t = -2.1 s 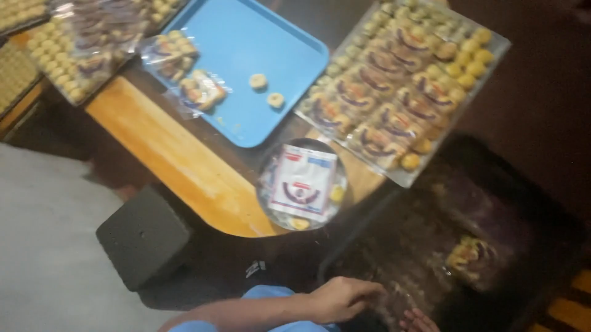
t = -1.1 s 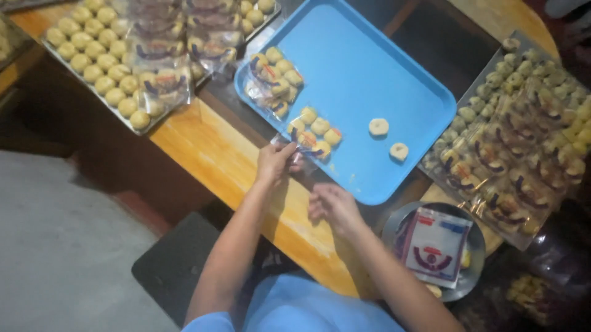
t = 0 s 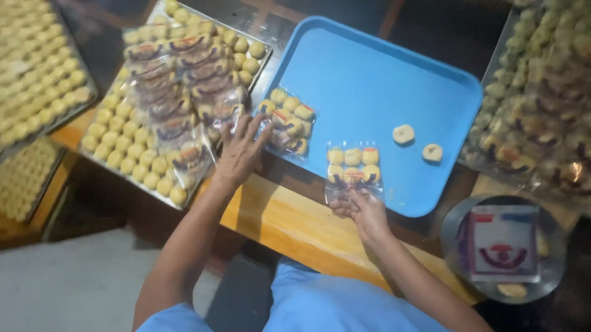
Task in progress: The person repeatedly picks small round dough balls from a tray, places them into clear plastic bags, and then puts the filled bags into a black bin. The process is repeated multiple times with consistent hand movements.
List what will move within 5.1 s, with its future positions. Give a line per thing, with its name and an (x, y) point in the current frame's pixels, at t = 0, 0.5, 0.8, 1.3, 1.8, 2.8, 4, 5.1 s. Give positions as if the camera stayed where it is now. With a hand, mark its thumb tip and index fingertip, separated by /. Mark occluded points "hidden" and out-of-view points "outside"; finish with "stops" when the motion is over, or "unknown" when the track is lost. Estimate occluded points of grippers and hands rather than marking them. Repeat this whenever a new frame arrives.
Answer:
bunch of clear bags of dough balls: (354, 171) (338, 165) (344, 164) (345, 148) (342, 148) (337, 131) (344, 141) (360, 138)
left hand: (252, 163)/(272, 125) (275, 148)/(282, 144) (310, 156)/(312, 155) (333, 186)/(340, 175) (291, 143)/(295, 122) (345, 169)/(344, 161) (277, 71)/(283, 65) (344, 119)/(349, 105)
right hand: (352, 189)/(354, 193) (337, 183)/(336, 188) (336, 180)/(336, 182) (340, 161)/(334, 172) (340, 166)/(334, 177) (342, 132)/(340, 140) (343, 158)/(339, 161) (363, 142)/(357, 156)

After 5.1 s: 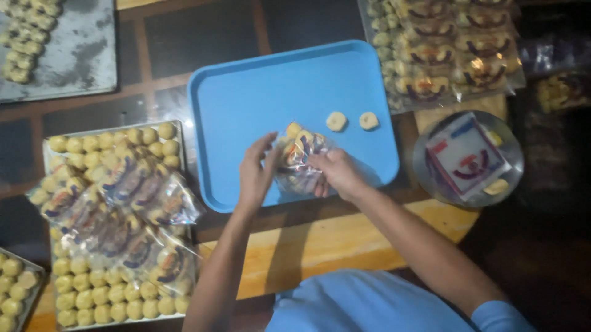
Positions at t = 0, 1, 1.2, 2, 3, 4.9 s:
bunch of clear bags of dough balls: (301, 156) (589, 278) outside (588, 97) (524, 75) hidden
left hand: (278, 149)/(275, 133) (583, 262)/(590, 268) outside (563, 91)/(553, 92) (506, 84)/(488, 85) unknown
right hand: (307, 155)/(310, 169) outside outside outside (531, 79)/(526, 83) (457, 219)/(449, 219)

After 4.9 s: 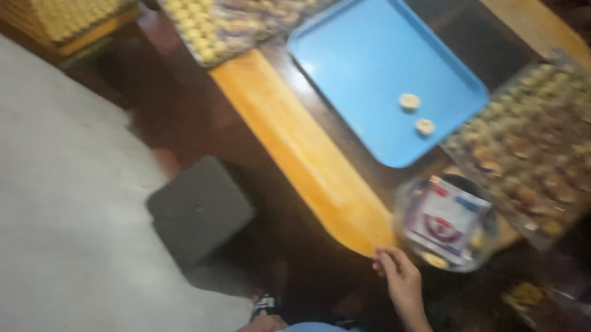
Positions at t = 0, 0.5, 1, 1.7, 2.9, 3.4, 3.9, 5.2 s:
bunch of clear bags of dough balls: hidden hidden (281, 1) (281, 1) outside outside outside outside
right hand: (386, 254)/(381, 250) (336, 200)/(333, 203) (340, 192)/(336, 197) (309, 17)/(307, 25) (291, 10)/(288, 18) outside/(281, 15) (281, 0)/(274, 20) outside

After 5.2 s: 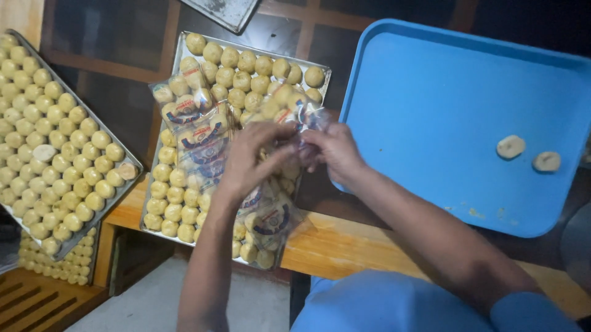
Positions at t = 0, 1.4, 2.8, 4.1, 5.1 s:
bunch of clear bags of dough balls: (291, 115) (506, 328) (522, 212) (542, 220) (576, 227)
left hand: (296, 147)/(294, 130) (499, 303)/(513, 316) (503, 218)/(488, 218) (563, 204)/(514, 206) outside/(554, 211)
right hand: (304, 133)/(307, 140) outside (548, 229)/(541, 231) (549, 245)/(546, 240) (517, 273)/(511, 269)

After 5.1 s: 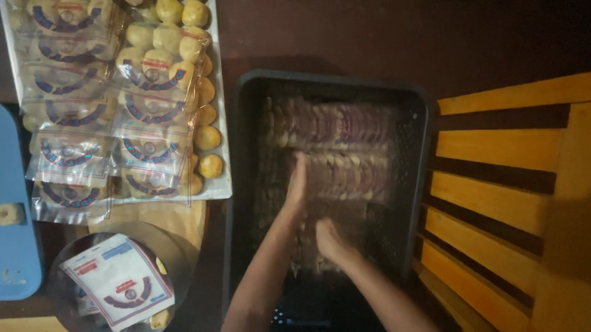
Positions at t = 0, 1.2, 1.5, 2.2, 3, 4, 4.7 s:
right hand: (318, 234)/(319, 230) outside outside outside outside outside outside

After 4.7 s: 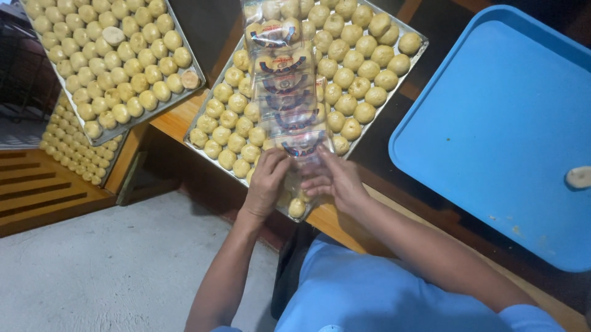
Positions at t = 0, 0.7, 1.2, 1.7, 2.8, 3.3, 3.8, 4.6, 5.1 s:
bunch of clear bags of dough balls: (303, 148) (303, 139) (299, 131) (302, 132) (300, 117) (319, 129) (465, 284) outside outside
left hand: (292, 165)/(296, 160) (289, 134)/(290, 131) (294, 147)/(297, 145) (278, 129)/(279, 117) (290, 135)/(298, 132) (292, 148)/(299, 134) (447, 252)/(455, 231) outside outside
right hand: (320, 148)/(315, 159) (319, 142)/(315, 150) (315, 125)/(306, 146) (314, 134)/(313, 145) (315, 118)/(303, 139) (325, 140)/(322, 150) outside outside outside

